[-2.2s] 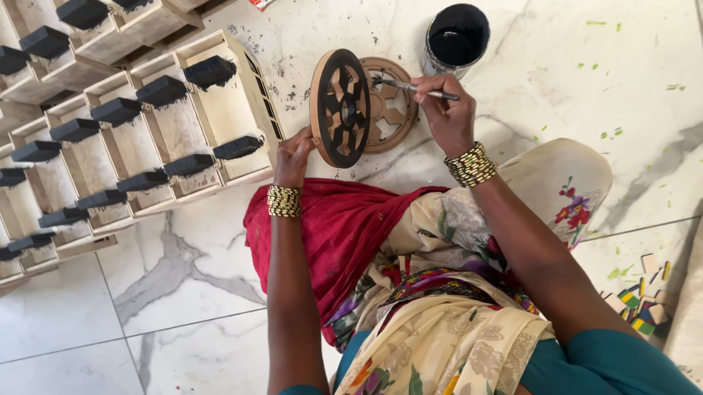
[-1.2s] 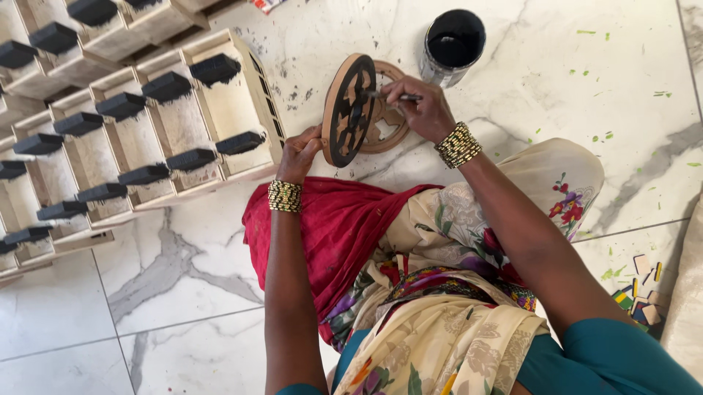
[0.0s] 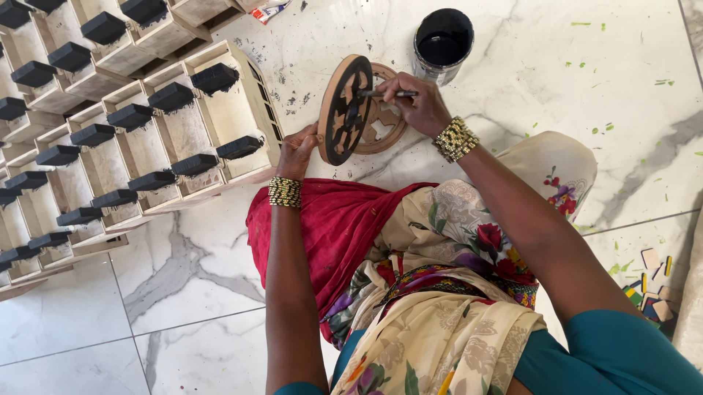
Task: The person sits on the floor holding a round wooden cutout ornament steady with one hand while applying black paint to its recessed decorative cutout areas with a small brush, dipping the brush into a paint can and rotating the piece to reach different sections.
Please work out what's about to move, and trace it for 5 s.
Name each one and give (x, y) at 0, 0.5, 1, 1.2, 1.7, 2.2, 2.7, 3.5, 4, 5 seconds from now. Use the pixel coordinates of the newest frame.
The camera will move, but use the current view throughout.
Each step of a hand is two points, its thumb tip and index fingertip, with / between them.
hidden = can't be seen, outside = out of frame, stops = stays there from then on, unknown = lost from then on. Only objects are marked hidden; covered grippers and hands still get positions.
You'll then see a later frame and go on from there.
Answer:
small paintbrush: (388, 93) (392, 89) (390, 87) (389, 88) (389, 80) (385, 86) (389, 81) (382, 92) (400, 79) (460, 48)
left hand: (318, 138)/(323, 122) (309, 140)/(316, 125) (313, 144)/(319, 128) (311, 143)/(320, 128) (312, 146)/(319, 129) (312, 146)/(321, 133) (311, 146)/(320, 132) (306, 146)/(314, 130) (308, 146)/(317, 131) (312, 153)/(321, 137)
right hand: (392, 95)/(391, 98) (392, 90)/(397, 88) (388, 85)/(395, 85) (389, 83)/(396, 83) (388, 80)/(395, 82) (384, 84)/(389, 84) (390, 82)/(395, 82) (380, 90)/(386, 90) (406, 68)/(407, 72) (461, 43)/(463, 46)

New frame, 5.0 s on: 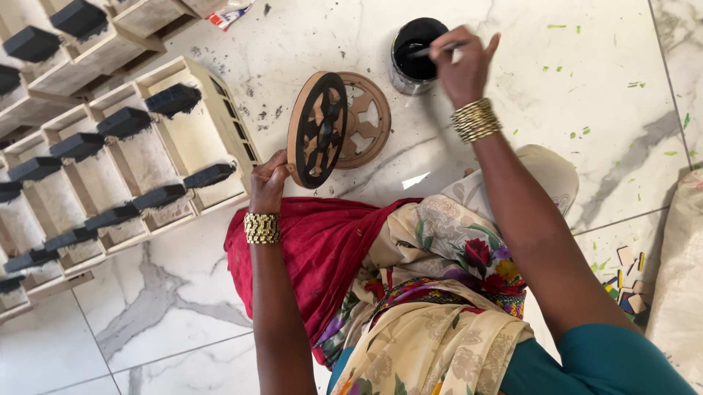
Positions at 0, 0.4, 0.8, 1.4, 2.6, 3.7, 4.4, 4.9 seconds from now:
small paintbrush: (436, 49) (465, 43) (402, 82) (365, 97) (363, 99) stops
left hand: (288, 166)/(296, 149) (284, 156)/(292, 138) (282, 155)/(289, 137) (286, 160)/(293, 141) (295, 154)/(301, 139) (290, 151)/(296, 134) (289, 150)/(293, 132) (284, 151)/(288, 131)
right hand: (436, 44)/(439, 48) (482, 45)/(491, 35) (408, 76)/(416, 75) (370, 100)/(370, 102) (363, 104)/(365, 101) (362, 101)/(376, 103) (356, 103)/(370, 102) (356, 99)/(371, 98)

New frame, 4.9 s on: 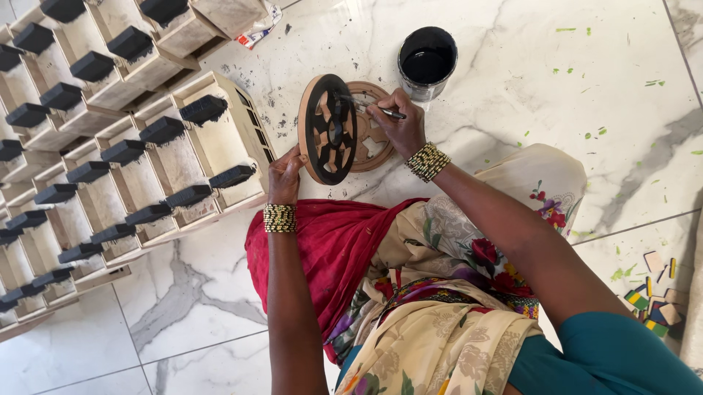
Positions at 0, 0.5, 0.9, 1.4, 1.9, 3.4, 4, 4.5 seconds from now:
small paintbrush: (372, 106) (372, 99) (370, 101) (370, 104) (361, 115) stops
right hand: (370, 108)/(384, 107) (375, 103)/(385, 102) (374, 106)/(383, 105) (370, 109)/(380, 108) (366, 124)/(370, 125) (377, 127)/(372, 125) (374, 124)/(369, 112) (375, 122)/(371, 116)

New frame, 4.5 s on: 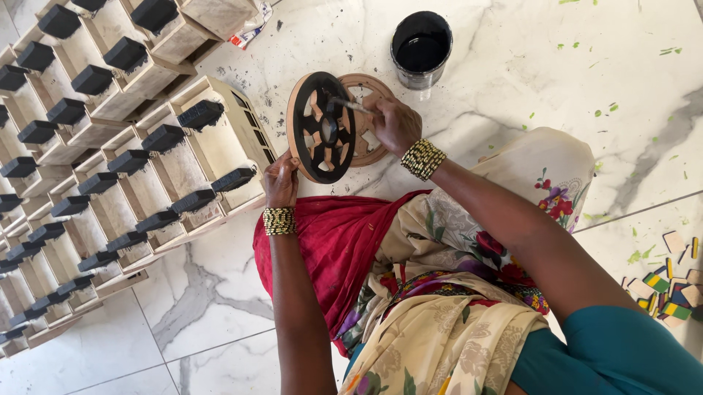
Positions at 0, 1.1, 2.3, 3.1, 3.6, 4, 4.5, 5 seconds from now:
small paintbrush: (355, 106) (357, 104) (353, 100) (374, 100) (359, 116) (364, 122) (362, 115) (371, 110)
left hand: (294, 158)/(297, 142) (297, 155)/(300, 139) (296, 158)/(299, 142) (302, 159)/(306, 142) (302, 155)/(302, 138) (305, 153)/(305, 135) (308, 149)/(310, 134) (303, 138)/(305, 123)
right hand: (375, 113)/(371, 108) (369, 116)/(367, 105) (374, 108)/(369, 104) (389, 101)/(392, 102) (378, 115)/(380, 111) (373, 126)/(374, 122) (374, 122)/(374, 116) (391, 117)/(387, 114)

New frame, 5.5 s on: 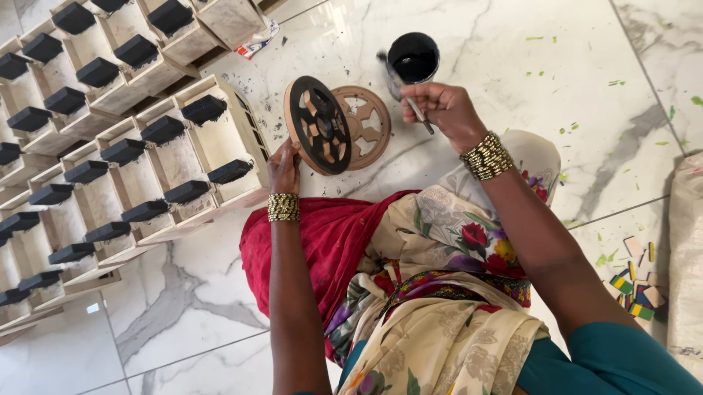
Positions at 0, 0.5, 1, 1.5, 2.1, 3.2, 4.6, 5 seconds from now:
round wooden cutout wheel with black face: (319, 125) (325, 128) (331, 136) (332, 125) (335, 121) (338, 127) stops
small paintbrush: (406, 93) (451, 56) (448, 72) (490, 57) (419, 119) (385, 128) (385, 137) (388, 128)
left hand: (296, 141)/(296, 130) (297, 146)/(301, 136) (303, 159)/(309, 145) (305, 143)/(310, 130) (311, 140)/(317, 126) (318, 155)/(323, 138) stops
right hand: (417, 108)/(406, 92) (452, 59)/(453, 53) (445, 76)/(444, 73) (502, 56)/(503, 52) (421, 123)/(422, 118) (390, 133)/(384, 130) (386, 142)/(382, 139) (393, 139)/(388, 136)

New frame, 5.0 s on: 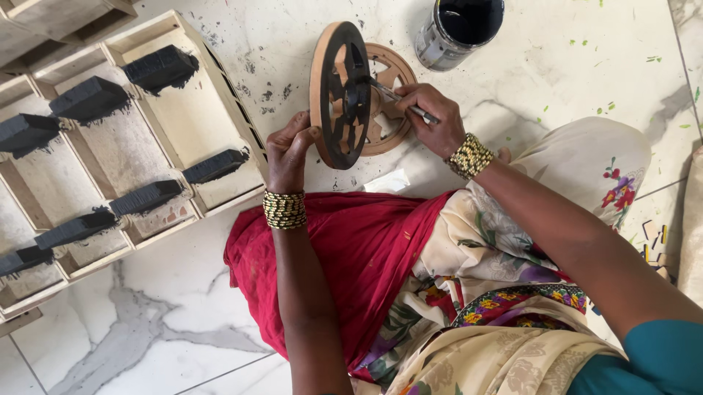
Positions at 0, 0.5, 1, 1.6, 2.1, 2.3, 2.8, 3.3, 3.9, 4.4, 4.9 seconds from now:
round wooden cutout wheel with black face: (341, 95) (339, 96) (337, 95) (337, 96) (338, 97) (334, 99) (332, 102) (337, 106) (336, 109) (334, 111) (323, 122)
small paintbrush: (400, 99) (398, 119) (390, 110) (392, 114) (393, 123) (394, 107) (400, 105) (409, 96) (403, 104) (436, 85) (494, 13)
left hand: (315, 131)/(323, 113) (310, 132)/(320, 116) (308, 131)/(316, 114) (307, 132)/(316, 112) (305, 135)/(314, 116) (300, 139)/(311, 120) (293, 147)/(303, 120) (301, 147)/(310, 127) (299, 153)/(307, 130) (296, 159)/(304, 133) (284, 173)/(291, 141)
right hand: (405, 112)/(401, 109) (396, 119)/(393, 117) (393, 121)/(390, 117) (394, 123)/(393, 120) (401, 125)/(397, 127) (399, 115)/(396, 114) (399, 111)/(398, 109) (406, 97)/(407, 93) (401, 106)/(401, 103) (432, 90)/(435, 85) (488, 17)/(491, 17)

